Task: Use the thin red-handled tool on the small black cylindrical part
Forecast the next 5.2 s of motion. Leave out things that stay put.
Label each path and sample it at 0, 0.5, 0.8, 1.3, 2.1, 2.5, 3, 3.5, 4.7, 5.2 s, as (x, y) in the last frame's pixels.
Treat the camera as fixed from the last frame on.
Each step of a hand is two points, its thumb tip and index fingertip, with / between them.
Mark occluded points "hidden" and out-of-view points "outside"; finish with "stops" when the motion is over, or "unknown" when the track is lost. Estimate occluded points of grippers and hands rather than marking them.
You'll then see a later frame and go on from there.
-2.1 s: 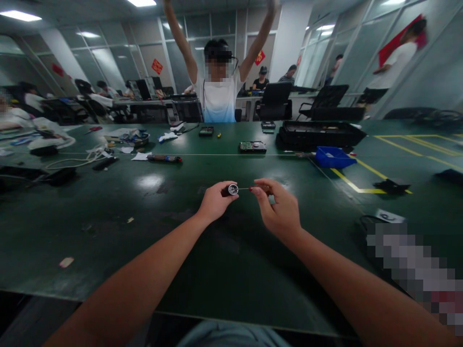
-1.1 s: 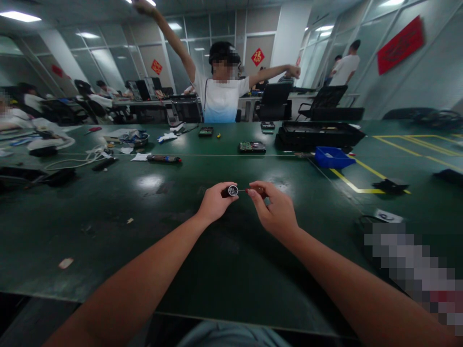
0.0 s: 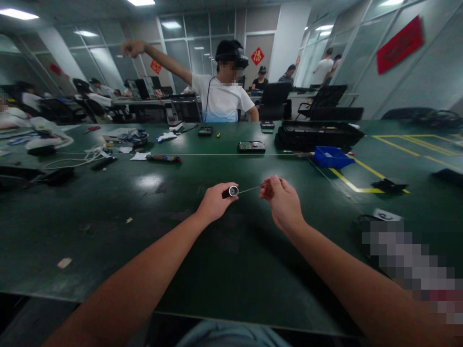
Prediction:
thin red-handled screwdriver: (260, 187) (257, 188) (254, 189) (250, 193) (256, 186) (253, 190) (255, 188) (259, 186) (254, 190) (253, 192)
right hand: (272, 174)/(265, 181) (262, 181)/(258, 181) (255, 182)/(256, 189) (251, 193)/(246, 194) (265, 178)/(260, 181) (250, 186)/(258, 194) (259, 183)/(255, 183) (268, 177)/(263, 180) (253, 188)/(252, 186) (251, 190)/(249, 188)

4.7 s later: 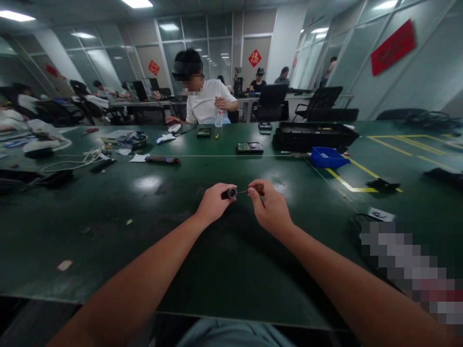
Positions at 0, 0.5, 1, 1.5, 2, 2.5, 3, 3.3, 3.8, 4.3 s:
thin red-handled screwdriver: (252, 191) (250, 192) (251, 192) (250, 191) (254, 190) (253, 191) (263, 189) (255, 196) (247, 206) (251, 199)
small black round insert: hidden hidden hidden hidden (231, 195) (234, 197) (243, 207) (243, 207) (243, 211) (238, 197)
right hand: (250, 189)/(249, 187) (248, 191)/(247, 189) (249, 190)/(248, 188) (250, 187)/(248, 186) (255, 187)/(253, 186) (252, 190)/(251, 190) (254, 184)/(257, 189) (252, 194)/(249, 195) (243, 209)/(240, 210) (243, 199)/(239, 198)

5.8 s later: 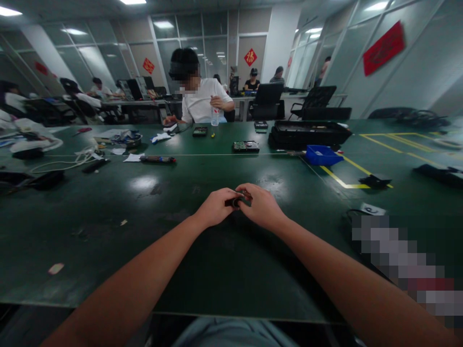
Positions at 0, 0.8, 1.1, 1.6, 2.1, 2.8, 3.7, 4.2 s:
small black cylinder with silver rim: (232, 202) (232, 202) (233, 203) (233, 203) (228, 194) (224, 189) stops
thin red-handled screwdriver: (245, 197) (244, 197) (244, 197) (244, 197) (251, 185) (248, 186) (247, 189) (254, 187)
left hand: (238, 207)/(246, 198) (238, 207)/(246, 200) (238, 208)/(246, 199) (238, 207)/(248, 199) (233, 200)/(237, 188) (231, 195)/(232, 182) (230, 196)/(232, 184) (230, 197)/(234, 185)
right hand: (242, 202)/(237, 193) (240, 202)/(237, 190) (241, 201)/(237, 190) (241, 201)/(238, 190) (248, 186)/(241, 184) (251, 185)/(248, 181) (246, 188)/(242, 187) (264, 175)/(258, 182)

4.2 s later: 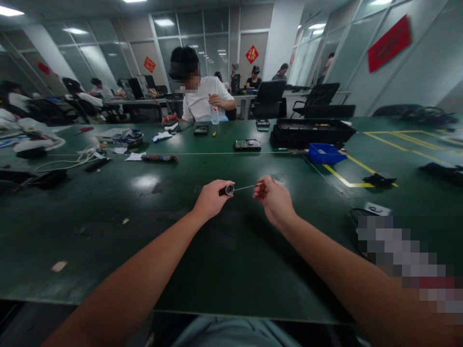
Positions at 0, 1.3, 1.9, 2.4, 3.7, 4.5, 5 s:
right hand: (266, 174)/(259, 181) (252, 183)/(249, 184) (264, 174)/(258, 181) (259, 177)/(255, 180) (250, 186)/(246, 189) (260, 175)/(256, 178) (249, 181)/(252, 189)

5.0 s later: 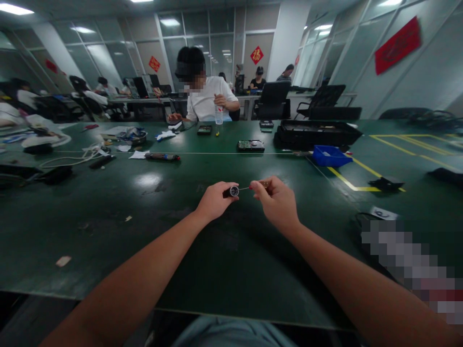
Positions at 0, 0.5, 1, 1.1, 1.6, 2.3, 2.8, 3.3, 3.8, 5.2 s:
right hand: (253, 182)/(256, 189) (251, 187)/(251, 188) (264, 176)/(259, 180) (269, 173)/(263, 180) (264, 176)/(260, 179) (254, 186)/(250, 188) (269, 173)/(264, 179) (255, 183)/(252, 182) (254, 184)/(251, 184) (259, 183)/(255, 184)

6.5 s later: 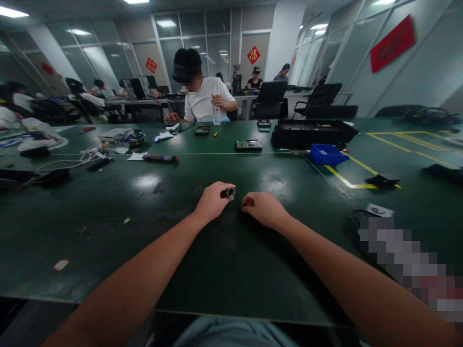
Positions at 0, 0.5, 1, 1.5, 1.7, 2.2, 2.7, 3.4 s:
small black cylinder with silver rim: (228, 193) (230, 195) (233, 198) (234, 202) (235, 203) (228, 191) stops
thin red-handled screwdriver: (248, 201) (249, 196) (248, 194) (247, 196) (247, 197) (251, 186) stops
small black round insert: (244, 209) (235, 194) hidden hidden hidden hidden hidden hidden
left hand: (232, 198)/(236, 187) (236, 200)/(240, 190) (240, 204)/(246, 194) (240, 207)/(248, 199) (240, 209)/(249, 201) (233, 196)/(235, 184) stops
right hand: (244, 208)/(242, 205) (241, 198)/(238, 196) (241, 198)/(241, 192) (241, 200)/(241, 192) (243, 201)/(240, 193) (247, 187)/(244, 184) (252, 184)/(250, 177) (253, 182)/(252, 179)

